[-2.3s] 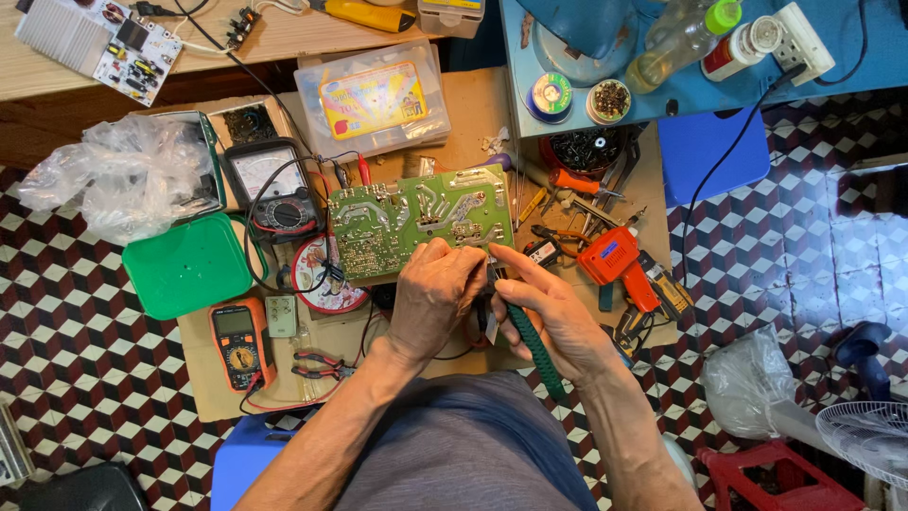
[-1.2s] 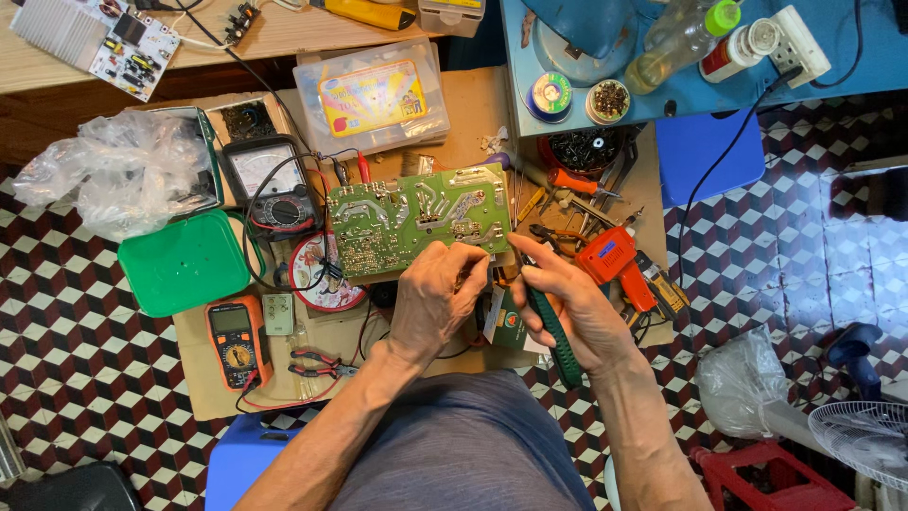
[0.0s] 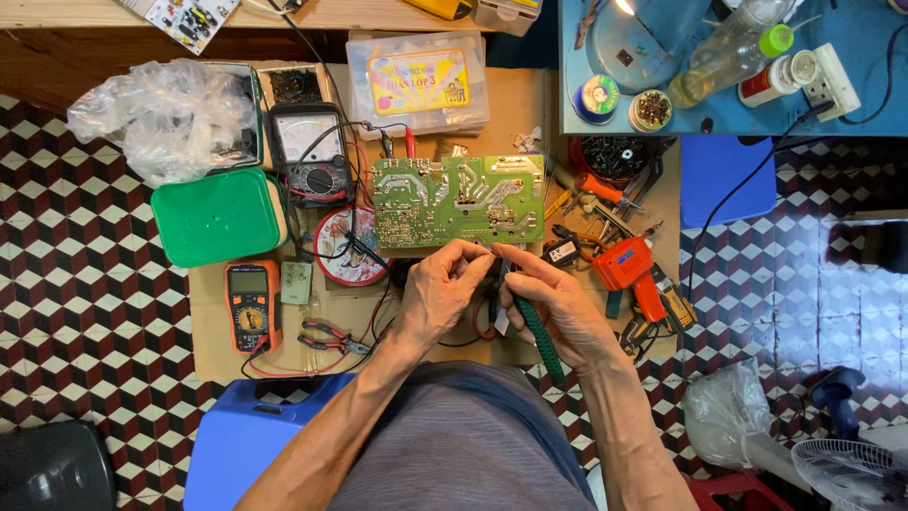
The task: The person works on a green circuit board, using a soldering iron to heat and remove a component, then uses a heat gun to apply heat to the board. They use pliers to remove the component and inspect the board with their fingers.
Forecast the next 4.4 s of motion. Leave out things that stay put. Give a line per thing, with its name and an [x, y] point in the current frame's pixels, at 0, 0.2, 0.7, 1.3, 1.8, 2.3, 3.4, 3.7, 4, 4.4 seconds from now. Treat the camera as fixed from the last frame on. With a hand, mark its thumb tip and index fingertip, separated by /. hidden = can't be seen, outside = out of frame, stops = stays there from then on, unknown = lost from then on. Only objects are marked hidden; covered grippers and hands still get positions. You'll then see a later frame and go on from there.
green-handled cutting tool: [531, 319] [516, 316] [456, 308] [495, 309] [587, 303] [576, 281] [613, 236] [603, 236] [628, 233] [607, 244]
short thin wire: [495, 254] [476, 252] [414, 250] [458, 247] [545, 233] [562, 203] [577, 164] [571, 167] [578, 169] [580, 173]
left hand: [486, 258]/[482, 256] [472, 259]/[468, 256] [404, 255]/[406, 256] [448, 249]/[447, 246] [536, 236]/[530, 234] [554, 203]/[546, 200] [569, 165]/[564, 171] [568, 165]/[561, 173] [565, 163]/[558, 176] [567, 170]/[559, 181]
right hand: [516, 276]/[498, 248] [501, 275]/[483, 250] [433, 265]/[422, 244] [482, 266]/[462, 244] [586, 251]/[559, 226] [579, 230]/[554, 201] [619, 191]/[585, 161] [601, 192]/[571, 167] [633, 188]/[600, 164] [612, 203]/[583, 171]

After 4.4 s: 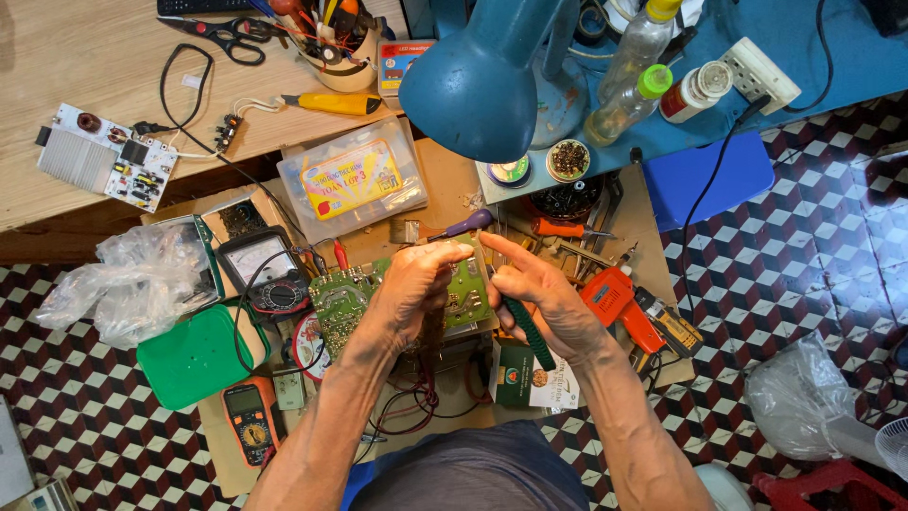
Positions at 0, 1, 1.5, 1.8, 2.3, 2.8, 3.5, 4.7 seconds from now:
green-handled cutting tool: [519, 312] [533, 337] [510, 338] [509, 336] [530, 325] [510, 342] [534, 328] [541, 317]
short thin wire: [475, 248] [472, 253] [471, 258] [476, 260] [467, 268] stops
left hand: [460, 250]/[458, 261] [462, 264]/[457, 263] [462, 267]/[460, 256] [464, 274]/[466, 261] [454, 284]/[455, 274] [456, 289]/[461, 271] [455, 295]/[459, 280] [460, 291]/[459, 280]
right hand: [504, 277]/[484, 240] [523, 289]/[497, 265] [499, 286]/[475, 261] [496, 286]/[476, 258] [514, 274]/[487, 251] [488, 290]/[469, 266] [512, 278]/[487, 264] [523, 262]/[497, 245]

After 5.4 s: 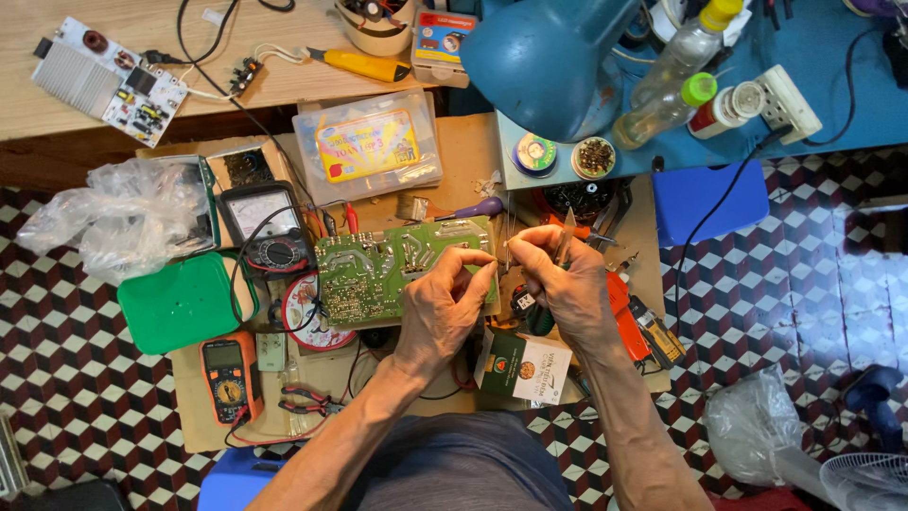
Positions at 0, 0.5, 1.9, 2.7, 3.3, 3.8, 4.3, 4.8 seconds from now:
green-handled cutting tool: [549, 291] [570, 291] [537, 352] [565, 347] [548, 340] [570, 334] [554, 348] [586, 333]
short thin wire: [501, 258] [523, 276] [518, 273] [510, 273] [511, 277] stops
left hand: [488, 272]/[481, 265] [506, 282]/[519, 288] [511, 289]/[509, 276] [494, 292]/[493, 285] [497, 293]/[500, 284] [499, 299]/[500, 287] [498, 290]/[502, 277] [495, 291]/[496, 282]
right hand: [521, 247]/[518, 250] [536, 260]/[537, 267] [531, 293]/[513, 270] [552, 293]/[535, 268] [531, 293]/[504, 274] [559, 277]/[528, 265] [534, 302]/[508, 279] [571, 279]/[542, 262]

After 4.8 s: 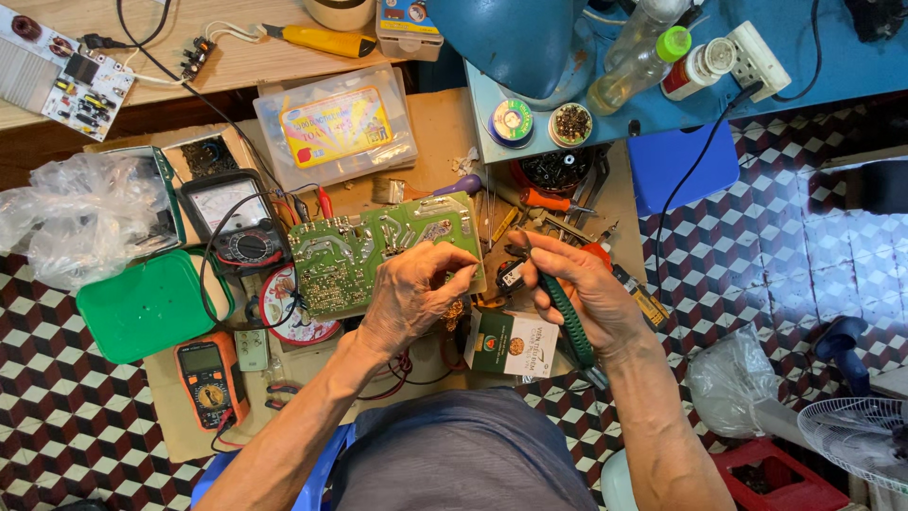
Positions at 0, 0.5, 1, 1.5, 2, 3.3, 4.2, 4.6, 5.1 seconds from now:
green-handled cutting tool: [562, 305] [538, 308] [553, 283] [549, 287] [540, 333] [531, 332] [547, 326] [532, 330] [534, 327]
short thin wire: [482, 261] [490, 260] [510, 271] [508, 261] [491, 256] [488, 265] stops
left hand: [469, 270]/[469, 260] [481, 279]/[479, 267] [497, 281]/[509, 274] [489, 265]/[502, 271] [484, 263]/[476, 259] [478, 286]/[475, 276] [474, 277]/[469, 277] [480, 277]/[470, 269] [475, 279]/[477, 262]
right hand: [545, 252]/[515, 237] [503, 257]/[500, 258] [520, 248]/[518, 252] [524, 253]/[521, 257] [547, 278]/[524, 262] [500, 284]/[482, 262] [524, 272]/[499, 254] [504, 284]/[480, 259] [504, 278]/[479, 262]

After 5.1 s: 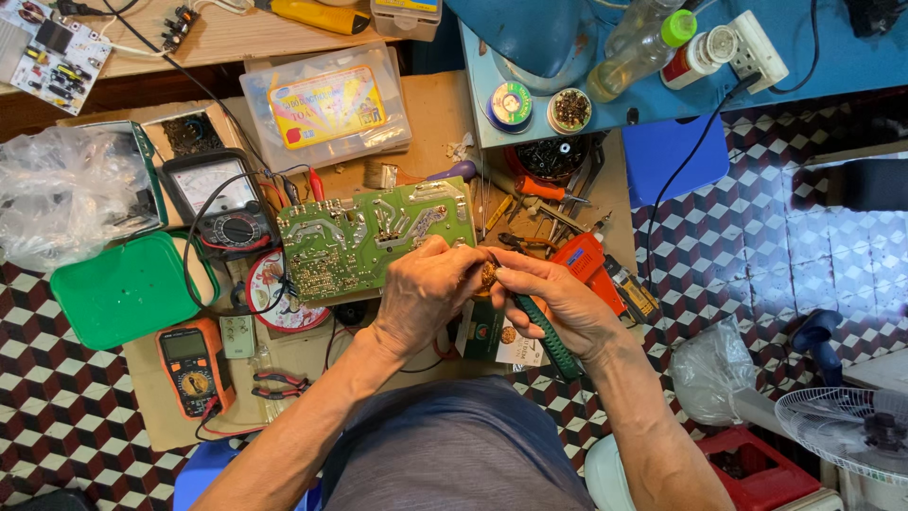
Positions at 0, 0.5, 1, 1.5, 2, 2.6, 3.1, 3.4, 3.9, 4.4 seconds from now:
green-handled cutting tool: [538, 319] [546, 314] [536, 307] [528, 286] [516, 281] [535, 274] [522, 281] [519, 277] [524, 274] [571, 312]
short thin wire: [491, 255] [489, 259] [462, 231] [467, 241] [465, 237] [469, 239] [475, 235] [477, 233] [477, 235] [456, 286]
left hand: [480, 270]/[482, 253] [477, 276]/[471, 275] [442, 235]/[451, 239] [446, 242]/[458, 246] [450, 236]/[457, 241] [455, 240]/[461, 247] [461, 235]/[471, 242] [463, 234]/[471, 241] [465, 237]/[467, 244] [432, 288]/[442, 296]
right hand: [509, 270]/[481, 252] [519, 260]/[491, 246] [517, 258]/[491, 249] [489, 255]/[465, 230] [485, 246]/[464, 231] [514, 228]/[488, 220] [500, 253]/[479, 233] [500, 246]/[478, 232] [511, 235]/[486, 227] [578, 265]/[562, 270]

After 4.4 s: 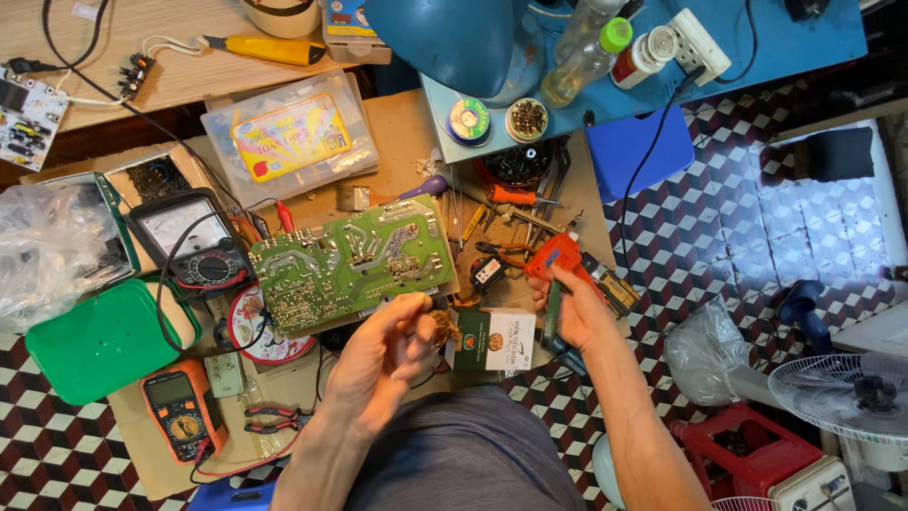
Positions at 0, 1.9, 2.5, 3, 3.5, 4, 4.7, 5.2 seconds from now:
green-handled cutting tool: [552, 309] [489, 245] stops
orange soldering gun: [559, 260] outside [648, 459] [658, 236] [642, 225] [604, 222] [282, 428] [244, 359]
short thin wire: [431, 297] hidden [263, 366] [283, 331] [310, 321] [234, 335] [268, 269] [261, 260]
right hand: [556, 263]/[543, 269] [559, 460]/[558, 444] [548, 336]/[546, 325] [567, 205]/[565, 207] [556, 205]/[558, 197] [555, 204]/[560, 206] [388, 366]/[402, 348] [353, 344]/[362, 330]

